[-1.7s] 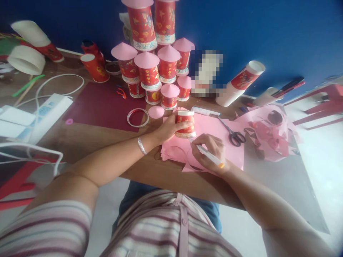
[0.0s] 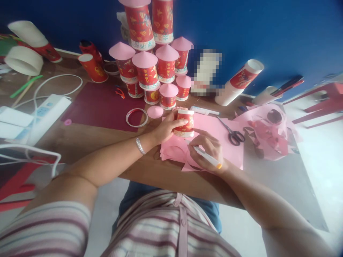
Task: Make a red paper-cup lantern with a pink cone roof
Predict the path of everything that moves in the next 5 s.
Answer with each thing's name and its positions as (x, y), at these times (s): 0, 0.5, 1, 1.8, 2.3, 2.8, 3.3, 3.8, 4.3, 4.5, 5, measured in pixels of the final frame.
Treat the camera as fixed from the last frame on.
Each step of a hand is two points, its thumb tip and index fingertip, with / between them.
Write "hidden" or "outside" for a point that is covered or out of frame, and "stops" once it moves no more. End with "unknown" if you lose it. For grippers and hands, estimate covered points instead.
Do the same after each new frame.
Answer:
white pen with orange end: (207, 156) (208, 155) (208, 154) (207, 154) (207, 154) (207, 160) (208, 164) (208, 159) (209, 156) (210, 154) (210, 152)
left hand: (189, 120)/(189, 114) (192, 123)/(188, 116) (192, 123)/(188, 116) (193, 123)/(189, 117) (192, 123)/(189, 117) (184, 116)/(186, 113) (182, 116)/(188, 113) (189, 121)/(186, 117) (190, 121)/(187, 119) (189, 120)/(187, 118) (188, 119)/(187, 116)
right hand: (190, 144)/(190, 149) (191, 142)/(191, 147) (192, 141)/(193, 147) (192, 140)/(192, 145) (192, 140)/(193, 145) (190, 145)/(191, 150) (190, 148)/(191, 153) (191, 146)/(191, 149) (192, 142)/(193, 146) stops

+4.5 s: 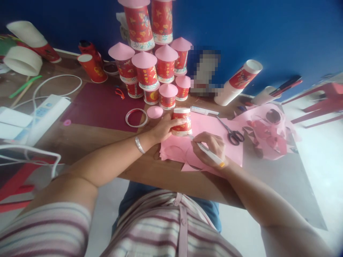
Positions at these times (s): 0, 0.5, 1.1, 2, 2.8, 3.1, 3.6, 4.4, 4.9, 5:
left hand: (188, 120)/(187, 118) (187, 119)/(186, 116) (187, 119)/(186, 118) (188, 120)/(186, 117) (189, 122)/(186, 116) (188, 122)/(186, 116) (186, 119)/(187, 111) (190, 121)/(186, 116) stops

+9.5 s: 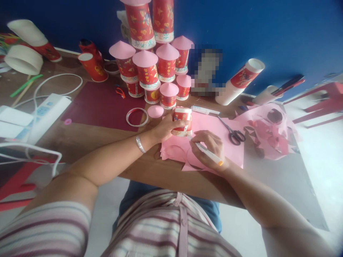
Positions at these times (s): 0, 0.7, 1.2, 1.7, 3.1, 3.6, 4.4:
left hand: (192, 122)/(186, 118) (193, 124)/(186, 119) (191, 122)/(185, 119) (191, 122)/(185, 117) (187, 120)/(188, 116) (187, 120)/(188, 116) (187, 120)/(188, 110)

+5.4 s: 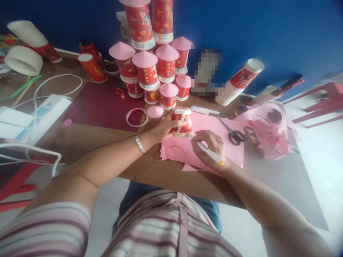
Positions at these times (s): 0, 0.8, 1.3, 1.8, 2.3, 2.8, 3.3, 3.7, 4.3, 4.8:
right hand: (194, 138)/(193, 143) (194, 141)/(192, 146) (195, 139)/(194, 144) (196, 140)/(195, 144) (194, 142)/(194, 148) (193, 143)/(193, 148) (189, 147)/(188, 150) (192, 144)/(192, 149) (194, 140)/(193, 145) (193, 141)/(192, 144)

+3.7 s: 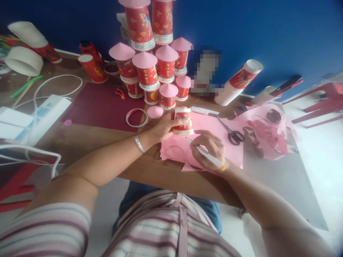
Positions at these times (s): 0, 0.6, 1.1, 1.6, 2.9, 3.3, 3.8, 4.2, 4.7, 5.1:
white pen with orange end: (210, 157) (209, 154) (209, 153) (208, 152) (209, 157) (208, 158) (209, 155) (208, 136) (213, 127) (213, 124)
left hand: (190, 121)/(186, 116) (188, 121)/(186, 114) (190, 122)/(187, 116) (189, 122)/(185, 116) (184, 119)/(187, 112) (186, 121)/(188, 113) (190, 121)/(185, 118) (192, 128)/(187, 111) (189, 127)/(189, 115) (186, 123)/(188, 115)
right hand: (192, 144)/(192, 149) (194, 140)/(192, 145) (193, 141)/(191, 144) (193, 140)/(192, 144) (192, 144)/(191, 149) (190, 145)/(191, 149) (191, 144)/(191, 143) (198, 133)/(196, 126) (203, 123)/(203, 114) (203, 120)/(203, 112)

